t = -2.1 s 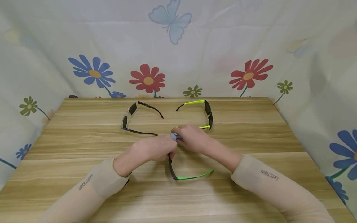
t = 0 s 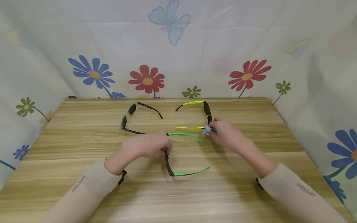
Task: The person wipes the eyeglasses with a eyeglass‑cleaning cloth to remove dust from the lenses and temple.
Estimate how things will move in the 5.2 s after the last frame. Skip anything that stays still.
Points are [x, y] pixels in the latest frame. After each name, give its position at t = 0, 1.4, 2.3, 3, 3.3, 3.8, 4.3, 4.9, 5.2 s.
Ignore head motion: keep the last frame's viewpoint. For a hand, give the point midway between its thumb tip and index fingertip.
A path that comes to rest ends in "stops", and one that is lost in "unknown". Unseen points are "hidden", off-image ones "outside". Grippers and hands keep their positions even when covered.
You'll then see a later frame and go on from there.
black sunglasses with green temples: [167, 156] [158, 131] [157, 120] [156, 117] [155, 114] stops
small light blue cleaning cloth: [208, 130] [210, 129] [211, 128] [210, 123] [211, 117] [217, 116] stops
clear-framed sunglasses with black temples: [128, 116] [128, 116] [130, 110] stops
left hand: [169, 155] [160, 131] [162, 120] [161, 113] [163, 114] [185, 121] [198, 124] [202, 127] [202, 127]
right hand: [211, 130] [214, 130] [215, 128] [212, 124] [214, 118] [220, 117] stops

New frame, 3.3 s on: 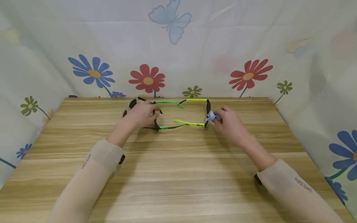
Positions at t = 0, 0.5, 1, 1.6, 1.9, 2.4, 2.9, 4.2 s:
small light blue cleaning cloth: [211, 117] [217, 116] [219, 118] [218, 118] [218, 119] [219, 118] [217, 117] [201, 121]
left hand: [163, 113] [185, 121] [198, 124] [202, 127] [202, 127] [204, 121] [204, 119] [188, 121]
right hand: [215, 118] [220, 117] [223, 118] [222, 119] [222, 119] [222, 119] [221, 118] [204, 122]

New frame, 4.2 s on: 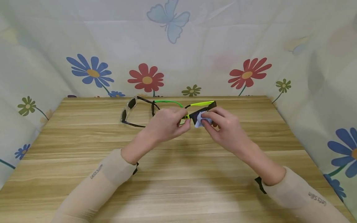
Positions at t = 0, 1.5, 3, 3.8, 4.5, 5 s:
black sunglasses with neon yellow temples: [203, 111] [197, 114] stops
small light blue cleaning cloth: [201, 120] [192, 122] [190, 124] [196, 119] [202, 118] [208, 115]
left hand: [187, 120] [183, 123] [182, 124] [179, 123] [177, 123] [176, 122]
right hand: [204, 121] [194, 124] [192, 125] [199, 120] [206, 118] [211, 115]

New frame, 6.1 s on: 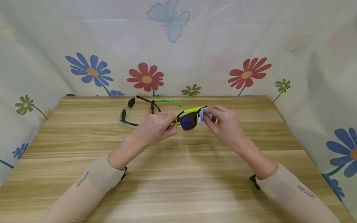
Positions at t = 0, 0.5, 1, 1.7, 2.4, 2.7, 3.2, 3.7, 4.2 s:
black sunglasses with neon yellow temples: [196, 116] [196, 116] [197, 116] [197, 117] [198, 121] [198, 125] [197, 127] [196, 130] [195, 133]
small light blue cleaning cloth: [203, 115] [207, 113] [207, 114] [205, 115] [210, 110] [203, 118] [203, 124] [203, 128] [202, 133]
right hand: [205, 116] [209, 113] [210, 114] [207, 116] [213, 109] [205, 118] [203, 124] [202, 130] [202, 133]

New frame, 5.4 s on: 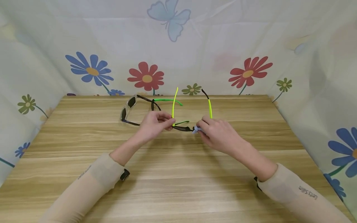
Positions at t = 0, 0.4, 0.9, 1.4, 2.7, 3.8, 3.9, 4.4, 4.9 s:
black sunglasses with neon yellow temples: [191, 129] [191, 128] [186, 129] stops
small light blue cleaning cloth: [197, 129] [197, 128] [192, 132] [187, 132] [186, 131] [186, 132] [186, 131] [187, 129] [184, 132]
left hand: [178, 121] [176, 122] [179, 124] [183, 126] stops
right hand: [201, 130] [200, 128] [193, 130] [190, 133] [186, 133] [185, 132] stops

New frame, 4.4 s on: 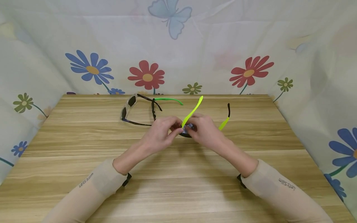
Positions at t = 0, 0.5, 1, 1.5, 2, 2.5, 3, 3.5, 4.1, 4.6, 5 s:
small light blue cleaning cloth: [187, 129] [185, 132] [188, 135] [193, 132] [194, 132] [195, 131] [194, 131] [197, 127] [193, 129] [198, 124] [206, 123]
left hand: [186, 129] [185, 128] [180, 125] [179, 127] [179, 127] [181, 128] [183, 129] [181, 125] [181, 124] [177, 122] [174, 121]
right hand: [187, 127] [186, 129] [190, 132] [195, 132] [196, 131] [197, 131] [195, 129] [199, 127] [194, 127] [200, 125] [208, 125]

